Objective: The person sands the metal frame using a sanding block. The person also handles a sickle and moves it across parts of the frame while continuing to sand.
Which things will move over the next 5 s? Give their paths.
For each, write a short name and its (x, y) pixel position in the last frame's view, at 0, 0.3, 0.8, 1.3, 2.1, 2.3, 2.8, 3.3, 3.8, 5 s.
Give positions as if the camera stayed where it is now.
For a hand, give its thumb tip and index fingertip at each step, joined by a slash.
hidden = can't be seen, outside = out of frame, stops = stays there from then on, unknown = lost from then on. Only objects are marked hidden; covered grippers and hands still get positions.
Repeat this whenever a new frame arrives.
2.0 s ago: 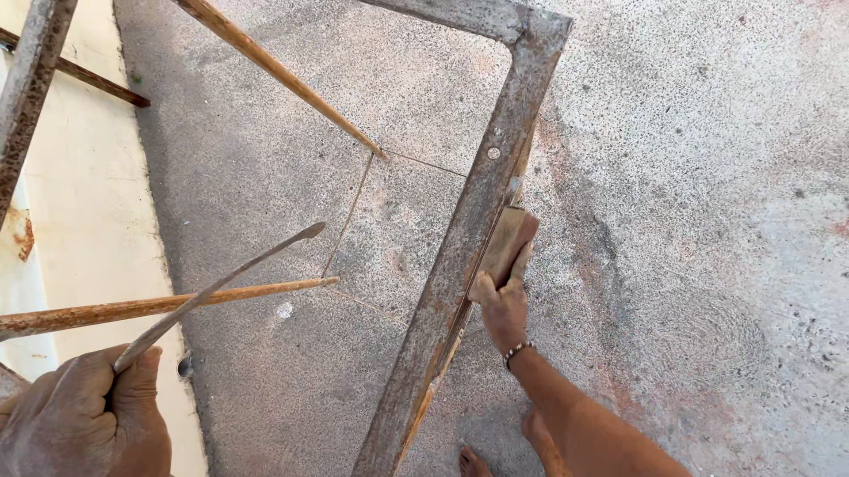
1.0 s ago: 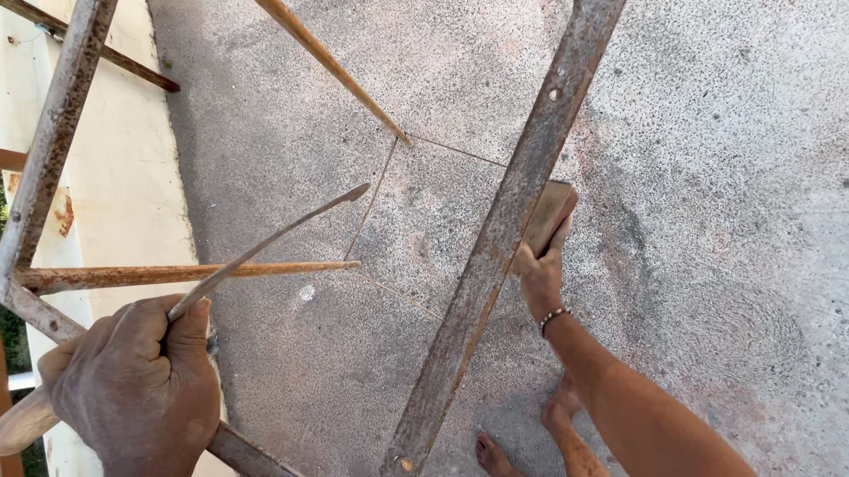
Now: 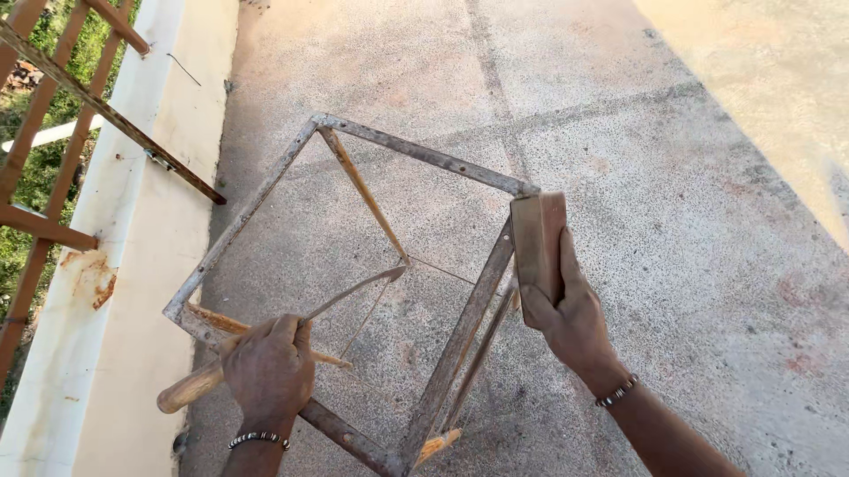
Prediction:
rusty metal stool frame: (371, 285) (359, 290) (347, 302) (351, 291) (356, 296) (363, 297) (422, 270) (392, 289) (356, 321) (351, 327)
sanding block: (539, 254) (556, 200) (491, 196) (464, 148) (492, 132) (506, 140) (597, 206) (558, 234) (497, 348) (504, 318)
sickle with wooden handle: (289, 329) (278, 331) (269, 343) (258, 335) (245, 356) (260, 361) (279, 247) (276, 344) (177, 396) (253, 358)
left hand: (306, 325)/(296, 330) (300, 329)/(293, 336) (291, 335)/(287, 343) (269, 328)/(268, 333) (265, 368)/(281, 368) (279, 373)/(292, 372) (292, 264)/(294, 267) (283, 346)/(292, 344) (211, 343)/(206, 341) (269, 367)/(265, 350)
right hand: (528, 285)/(571, 229) (555, 246)/(576, 183) (505, 228)/(507, 163) (464, 171)/(481, 120) (482, 154)/(494, 116) (502, 167)/(512, 126) (582, 234)/(596, 202) (539, 259)/(560, 225) (492, 379)/(514, 321) (524, 363)/(515, 296)

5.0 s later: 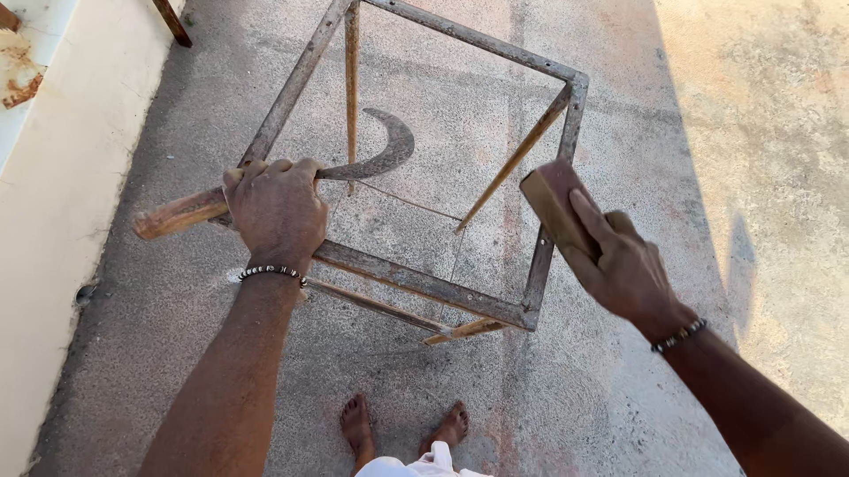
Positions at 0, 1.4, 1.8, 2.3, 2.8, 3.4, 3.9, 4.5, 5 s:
sanding block: (564, 215) (556, 256) (605, 103) (577, 81) (581, 74) (596, 78) (602, 104) (577, 193) (558, 228)
sickle with wooden handle: (299, 180) (329, 180) (331, 187) (331, 194) (329, 197) (329, 199) (327, 201) (320, 199) (319, 193)
left hand: (312, 195)/(312, 177) (340, 194)/(338, 170) (350, 199)/(352, 182) (349, 204)/(354, 191) (351, 201)/(354, 192) (349, 203)/(354, 196) (347, 207)/(351, 198) (343, 207)/(344, 197) (347, 212)/(343, 196)
right hand: (570, 257)/(581, 199) (560, 283)/(573, 224) (593, 134)/(620, 80) (584, 115)/(595, 63) (588, 103)/(598, 50) (596, 112)/(610, 57) (603, 137)/(613, 85) (588, 224)/(593, 166) (572, 261)/(573, 203)

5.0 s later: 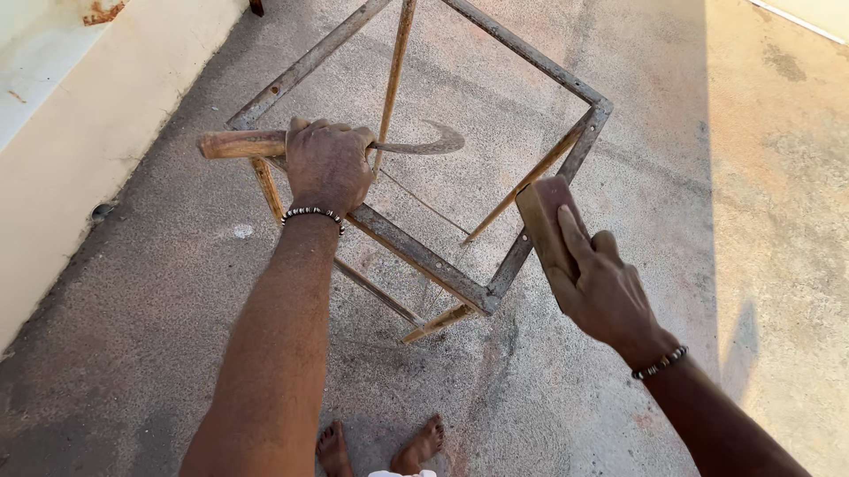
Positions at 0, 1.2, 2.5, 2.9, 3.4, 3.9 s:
rusty metal stool frame: (418, 166) (435, 137) (449, 113) (464, 113) (457, 117) (453, 119)
sanding block: (554, 236) (500, 313) (568, 168) (605, 120) (600, 128) (561, 176)
sickle with wooden handle: (345, 144) (415, 159) (425, 155) (435, 154) (425, 160) (419, 159)
left hand: (365, 169)/(366, 154) (421, 169)/(430, 161) (435, 164)/(439, 158) (446, 162)/(447, 156) (438, 164)/(438, 160) (428, 164)/(432, 159)
right hand: (560, 270)/(575, 216) (505, 321)/(494, 305) (572, 156)/(601, 151) (601, 115)/(616, 113) (600, 122)/(630, 117) (545, 188)/(586, 173)

